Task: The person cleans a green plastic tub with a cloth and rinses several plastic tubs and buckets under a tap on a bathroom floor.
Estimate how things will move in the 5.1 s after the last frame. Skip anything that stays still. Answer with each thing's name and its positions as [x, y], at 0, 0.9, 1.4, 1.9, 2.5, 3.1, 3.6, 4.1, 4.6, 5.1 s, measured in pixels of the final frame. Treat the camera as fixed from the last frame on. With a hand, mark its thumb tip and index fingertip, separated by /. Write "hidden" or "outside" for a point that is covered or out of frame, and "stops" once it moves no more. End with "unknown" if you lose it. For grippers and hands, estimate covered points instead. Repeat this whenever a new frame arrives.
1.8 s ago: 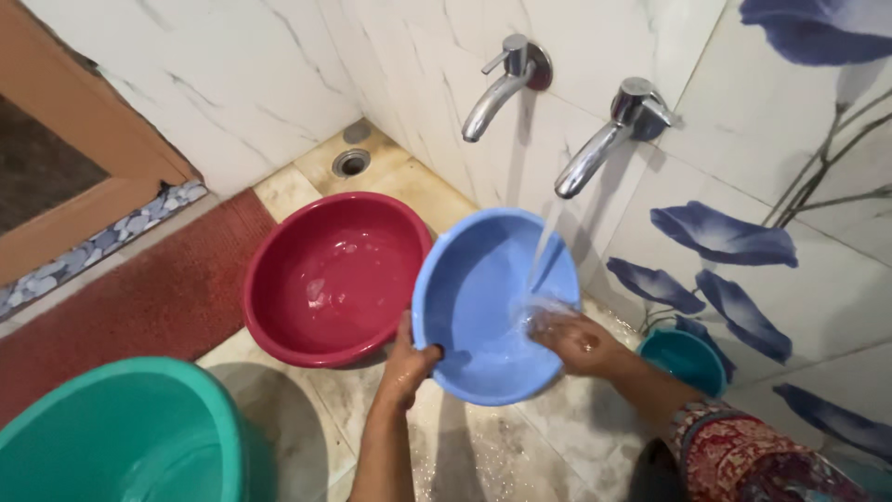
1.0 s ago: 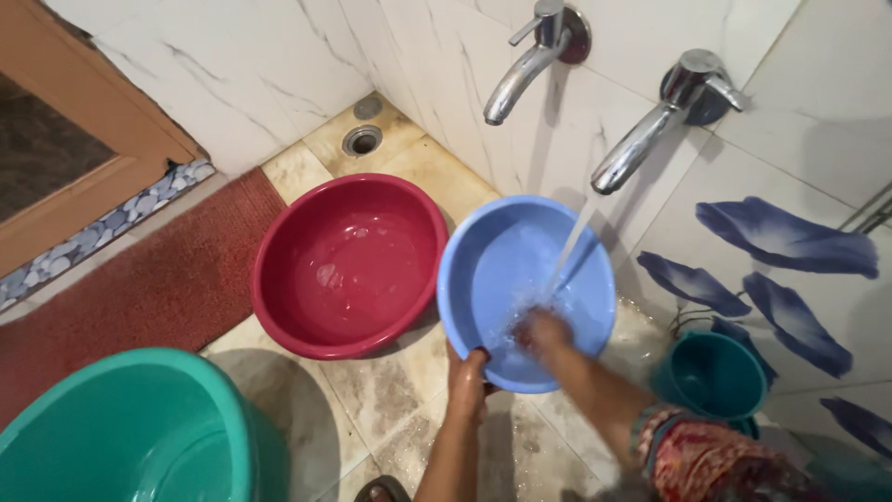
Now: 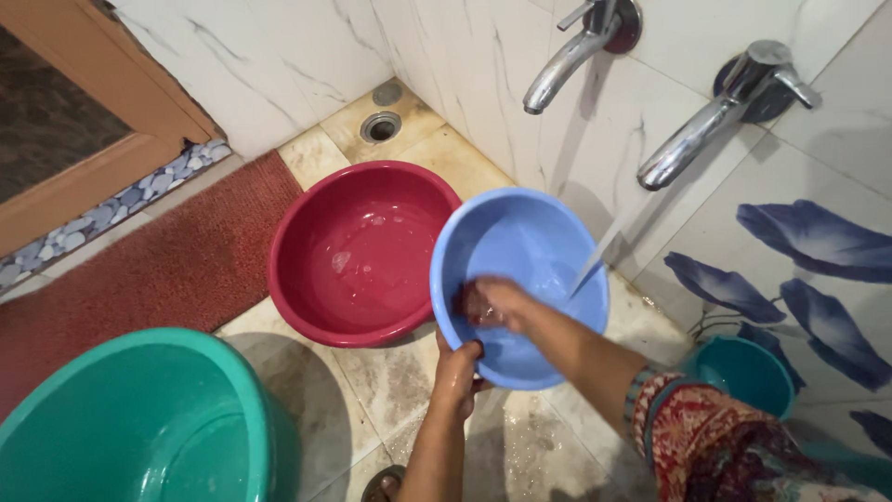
blue plastic tub: [520, 289] [528, 300] [531, 288] [500, 272] [524, 295] [528, 323] [450, 320] [401, 372] [360, 358] [479, 303]
red plastic tub: [367, 252] [367, 252] [367, 252] [367, 252] [367, 252] [367, 252] [367, 252] [361, 257] [438, 273] [513, 295]
left hand: [482, 349]/[455, 317] [477, 325]/[449, 314] [483, 346]/[464, 315] [442, 321]/[439, 309] [452, 327]/[453, 316] [455, 355]/[461, 345] [329, 315]/[365, 318] [288, 355]/[315, 377] [295, 346]/[309, 334] [448, 290]/[449, 289]
right hand: [481, 281]/[469, 286] [568, 348]/[544, 337] [547, 378]/[522, 350] [568, 336]/[562, 338] [601, 360]/[593, 358] [599, 357]/[585, 351] [511, 247]/[503, 239] [457, 296]/[452, 292] [519, 314]/[510, 309] [607, 234]/[592, 242]

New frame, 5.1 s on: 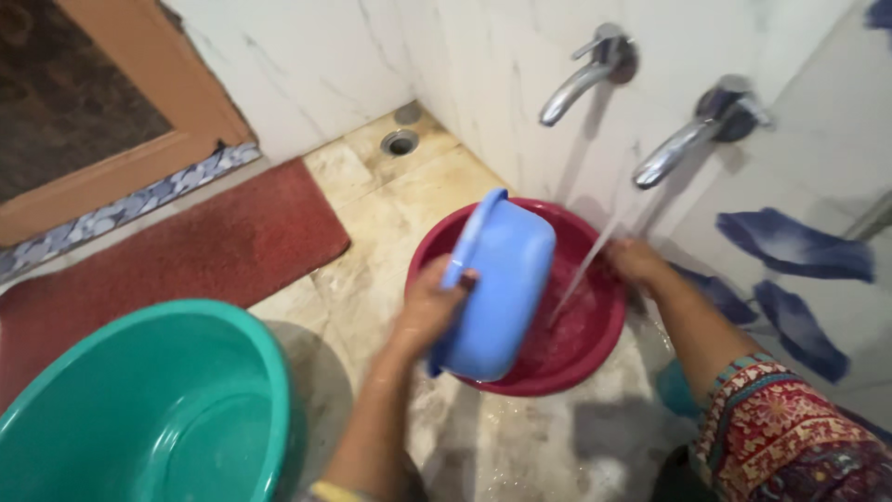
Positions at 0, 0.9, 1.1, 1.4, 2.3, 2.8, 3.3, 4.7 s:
blue plastic tub: [495, 289] [583, 286] [580, 281] [568, 281] [611, 267] [616, 256] [599, 273] [598, 276]
chrome tap lever handle: [744, 99] [744, 99] [744, 99] [744, 99] [763, 102] [744, 100] [712, 107] [718, 110]
left hand: [470, 275]/[469, 276] [562, 239]/[562, 253] [538, 241]/[539, 261] [530, 250]/[524, 271] [598, 243]/[590, 255] [606, 223]/[597, 234] [594, 210]/[580, 218] [601, 215]/[604, 212]
right hand: [605, 246]/[592, 253] [579, 214]/[587, 196] [582, 220]/[589, 181] [678, 199]/[658, 205] [768, 140]/[753, 140] [731, 123]/[712, 149] [697, 131]/[676, 154] [595, 221]/[602, 214]

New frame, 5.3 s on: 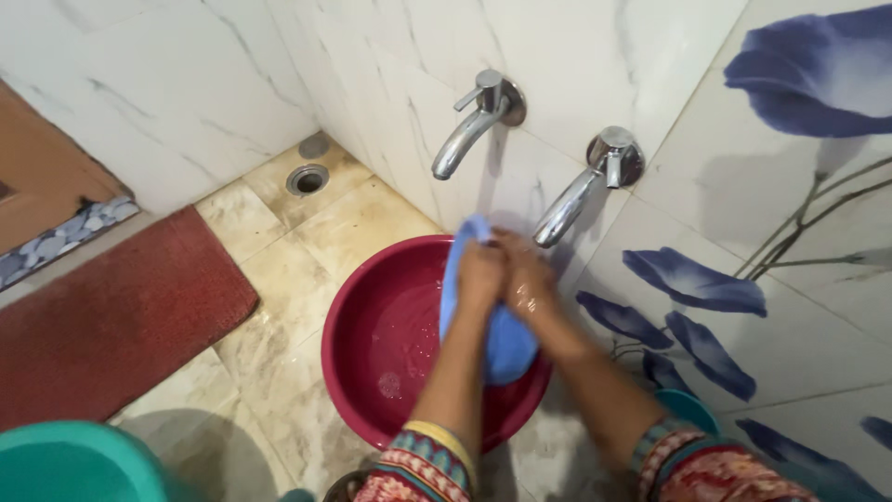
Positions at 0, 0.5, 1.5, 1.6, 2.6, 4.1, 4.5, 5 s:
blue plastic tub: [499, 314] [502, 296] [521, 301] [507, 306] [503, 299] [478, 299] [469, 298] [471, 304]
left hand: [501, 251]/[499, 246] [512, 253]/[509, 251] [507, 252]/[505, 261] [488, 247]/[492, 256] [515, 269]/[510, 265] [465, 248]/[467, 263] [423, 253]/[433, 252] [402, 268]/[414, 269]
right hand: [493, 262]/[502, 238] [516, 243]/[513, 228] [522, 230]/[513, 217] [500, 243]/[499, 222] [528, 239]/[520, 227] [486, 244]/[485, 219] [490, 234]/[494, 225] [509, 251]/[517, 242]

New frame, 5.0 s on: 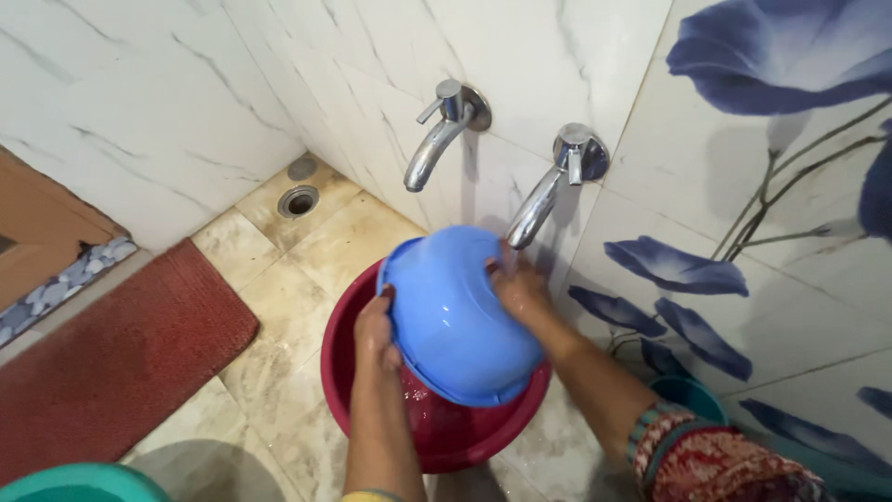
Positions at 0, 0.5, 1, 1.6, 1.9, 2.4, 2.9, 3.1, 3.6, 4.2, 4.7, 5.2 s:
blue plastic tub: [463, 317] [458, 308] [473, 310] [475, 319] [477, 309] [469, 314] [468, 309] [476, 312] [479, 345] [476, 339] [478, 341] [483, 344]
left hand: [390, 287]/[403, 287] [369, 272]/[391, 279] [529, 253]/[512, 263] [495, 256]/[472, 235] [512, 260]/[480, 222] [503, 260]/[477, 234] [480, 256]/[462, 232] [503, 272]/[485, 232] [472, 314]/[478, 258] [436, 335]/[435, 284] [442, 338]/[446, 277] [439, 332]/[449, 279]
right hand: [496, 261]/[504, 250] [526, 265]/[522, 250] [533, 277]/[528, 266] [519, 311]/[515, 293] [510, 332]/[500, 308] [489, 356]/[488, 322] [493, 372]/[480, 332] [491, 350]/[481, 319] [506, 279]/[492, 245] [458, 264]/[461, 261] [470, 261]/[472, 254] [466, 261]/[475, 250]

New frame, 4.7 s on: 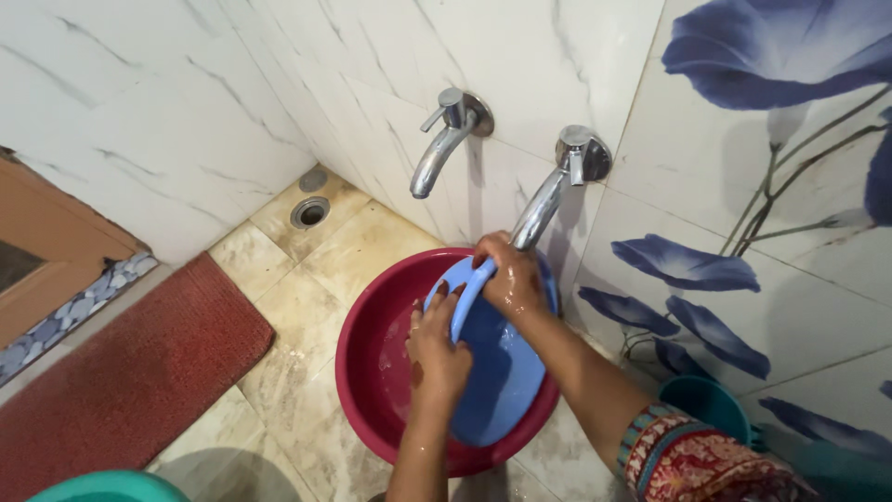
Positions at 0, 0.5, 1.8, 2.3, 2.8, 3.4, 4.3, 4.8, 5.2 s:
blue plastic tub: [492, 349] [496, 352] [465, 338] [481, 317] [476, 328] [464, 312] [474, 318] [478, 307] [474, 319]
left hand: [455, 346]/[458, 285] [452, 341]/[461, 287] [397, 345]/[388, 300] [418, 345]/[400, 308] [418, 354]/[401, 307] [406, 341]/[377, 305] [409, 358]/[386, 317] [419, 361]/[394, 332] [416, 365]/[400, 332]
right hand: [481, 269]/[484, 262] [478, 269]/[487, 258] [510, 270]/[516, 253] [455, 344]/[445, 350] [495, 340]/[496, 338] [509, 380]/[483, 362] [500, 407]/[467, 380] [467, 407]/[451, 380] [498, 313]/[495, 306]

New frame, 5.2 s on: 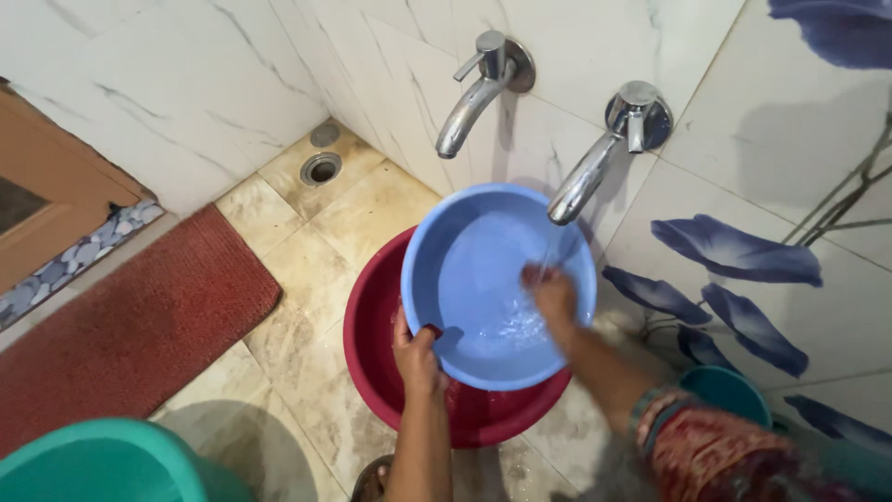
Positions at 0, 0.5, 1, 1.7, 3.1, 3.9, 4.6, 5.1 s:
blue plastic tub: [499, 286] [504, 299] [530, 308] [522, 312] [541, 277] [534, 298] [508, 321] [502, 282]
left hand: [436, 329]/[420, 294] [437, 334]/[424, 297] [451, 338]/[439, 302] [448, 338]/[437, 300] [581, 242]/[557, 214] [441, 282]/[459, 281] [417, 322]/[434, 318] [464, 340]/[477, 327]
right hand: [519, 280]/[516, 273] [512, 237]/[504, 238] [502, 240]/[489, 245] [520, 241]/[509, 245] [612, 263]/[601, 287] [641, 265]/[610, 273] [611, 277]/[585, 282] [594, 292]/[571, 288]

